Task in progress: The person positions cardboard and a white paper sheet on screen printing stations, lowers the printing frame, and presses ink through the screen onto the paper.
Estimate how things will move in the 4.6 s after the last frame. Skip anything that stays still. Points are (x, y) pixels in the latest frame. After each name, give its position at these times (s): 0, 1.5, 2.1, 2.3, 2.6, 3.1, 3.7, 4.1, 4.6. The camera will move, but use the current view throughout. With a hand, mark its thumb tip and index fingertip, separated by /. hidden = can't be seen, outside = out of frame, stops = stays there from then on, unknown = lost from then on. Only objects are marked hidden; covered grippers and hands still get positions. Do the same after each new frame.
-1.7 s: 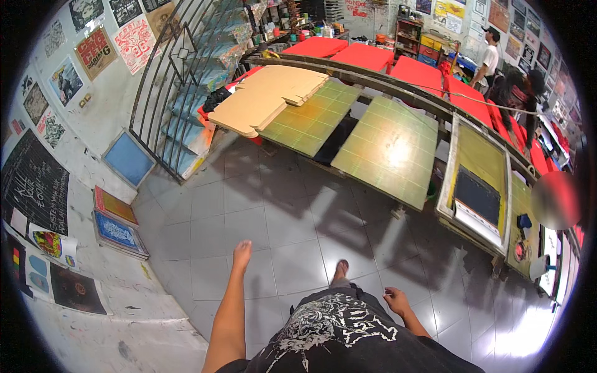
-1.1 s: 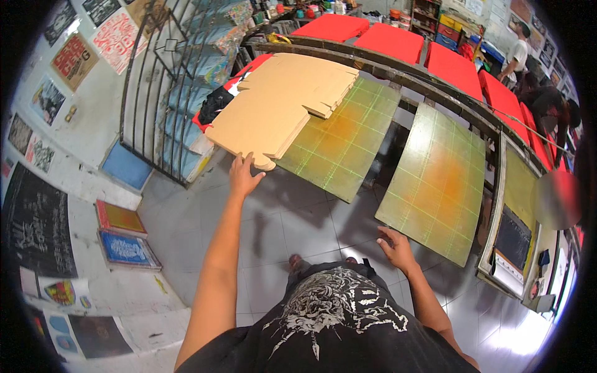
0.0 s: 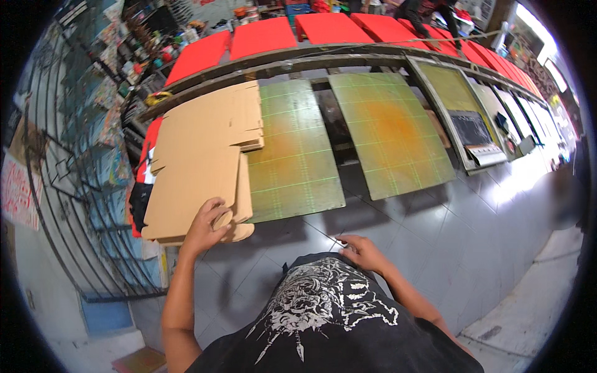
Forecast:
brown die-cut cardboard sheet: (201, 157) (379, 136) (388, 132) (387, 130) (387, 131) (389, 130) (389, 137) stops
left hand: (229, 228)/(226, 211) (349, 193)/(343, 186) (358, 186)/(348, 177) (355, 187)/(345, 178) (354, 189)/(342, 177) (353, 187)/(344, 177) (351, 197)/(342, 186) (349, 199)/(339, 189) (354, 199)/(345, 190)
right hand: (341, 253)/(338, 239) (432, 171)/(434, 163) (439, 189)/(447, 174) (439, 189)/(446, 174) (439, 189)/(446, 175) (439, 189)/(447, 176) (439, 196)/(447, 186) (440, 196)/(446, 189) (438, 198)/(444, 190)

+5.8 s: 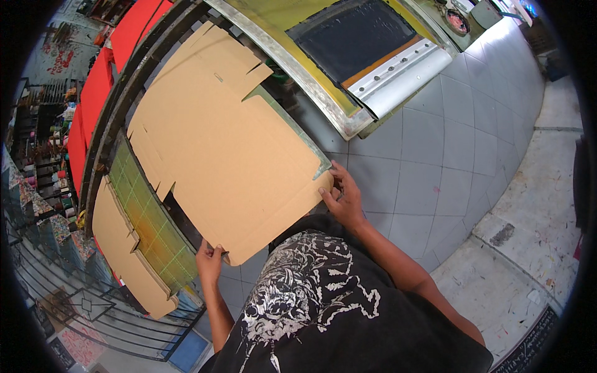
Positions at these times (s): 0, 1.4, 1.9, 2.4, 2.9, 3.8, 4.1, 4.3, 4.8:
left hand: (220, 245)/(211, 234) (227, 248)/(205, 233) (228, 249)/(206, 233) (230, 249)/(209, 237) (235, 249)/(230, 239) stops
right hand: (322, 191)/(334, 164) (326, 181)/(332, 163) (326, 183)/(332, 162) (331, 177)/(336, 158) (336, 168)/(342, 150) stops

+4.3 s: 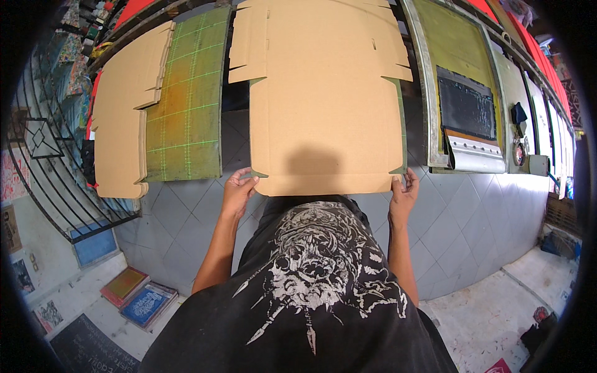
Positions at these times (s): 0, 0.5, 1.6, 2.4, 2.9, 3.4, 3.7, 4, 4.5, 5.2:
left hand: (257, 177)/(253, 169) (255, 177)/(251, 170) (254, 176)/(250, 170) (253, 175)/(252, 170) (250, 162)/(254, 164) (252, 165)/(254, 164) (249, 162)/(253, 161) (254, 161)/(257, 164) stops
right hand: (396, 178)/(408, 169) (395, 179)/(407, 169) (393, 179)/(405, 169) (395, 178)/(408, 169) (400, 163)/(406, 157) (401, 168)/(400, 162) (404, 162)/(401, 158) (398, 161)/(396, 157) stops

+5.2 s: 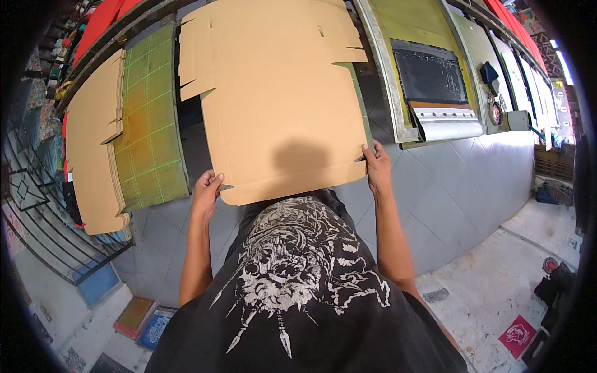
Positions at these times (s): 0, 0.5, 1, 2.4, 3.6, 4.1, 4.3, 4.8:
brown die-cut cardboard sheet: (277, 93) (277, 93) (277, 91) (273, 85) (274, 85) (276, 83) (279, 77) (272, 83)
left hand: (222, 173)/(225, 173) (219, 174)/(222, 173) (219, 174)/(222, 172) (210, 172)/(200, 155) (210, 173)/(200, 156) (213, 172)/(198, 154) (247, 170)/(233, 148) (270, 168)/(259, 156)
right hand: (364, 145)/(363, 139) (363, 145)/(362, 140) (363, 144)/(361, 139) (349, 145)/(351, 138) (347, 146)/(349, 139) (354, 149)/(359, 140) (370, 163)/(370, 155) (370, 188)/(367, 186)

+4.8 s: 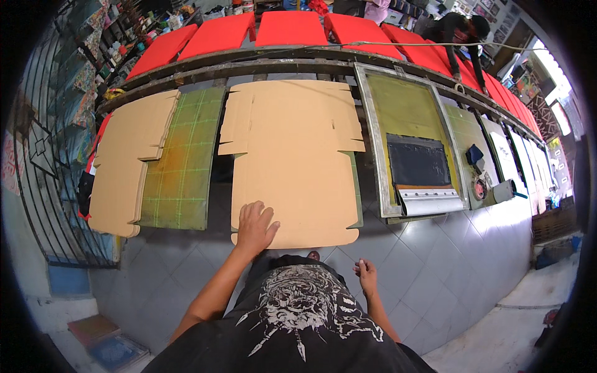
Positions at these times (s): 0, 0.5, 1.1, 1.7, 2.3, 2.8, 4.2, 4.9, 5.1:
left hand: (278, 224)/(272, 213) (225, 276)/(225, 275) (201, 279)/(200, 283) (264, 325)/(263, 319) (232, 310)/(228, 305) (224, 288)/(222, 285) (214, 274)/(213, 273) stops
right hand: (360, 261)/(358, 261) (311, 317)/(316, 316) (301, 340)/(308, 336) outside (301, 363)/(306, 361) (304, 343)/(310, 341) (293, 331)/(300, 328) stops

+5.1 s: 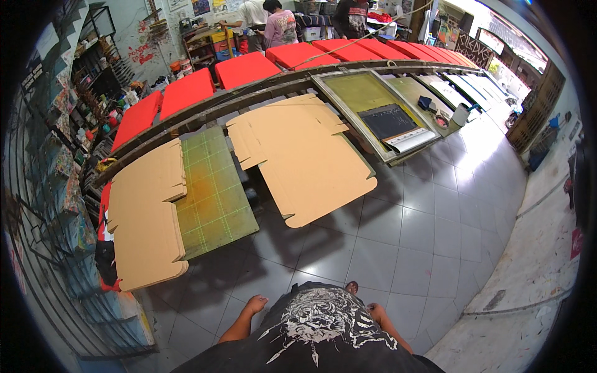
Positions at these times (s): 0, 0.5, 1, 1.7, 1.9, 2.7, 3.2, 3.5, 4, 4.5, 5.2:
left hand: (268, 299)/(264, 300) (269, 300)/(265, 300) (269, 297)/(267, 298) (290, 291)/(283, 292) (310, 280)/(304, 282) (370, 248)/(363, 252) (412, 194)/(407, 196) (422, 173)/(417, 172) (426, 156)/(422, 154) (454, 159)/(452, 160) (469, 132)/(464, 128)
right hand: (364, 310)/(367, 306) (363, 312)/(366, 307) (363, 319)/(366, 315) (383, 310)/(384, 307) (399, 304)/(399, 302) (441, 259)/(441, 258) (450, 172)/(448, 163) (428, 153)/(421, 139) (469, 153)/(469, 154) (475, 123)/(479, 124) (474, 112)/(473, 114)

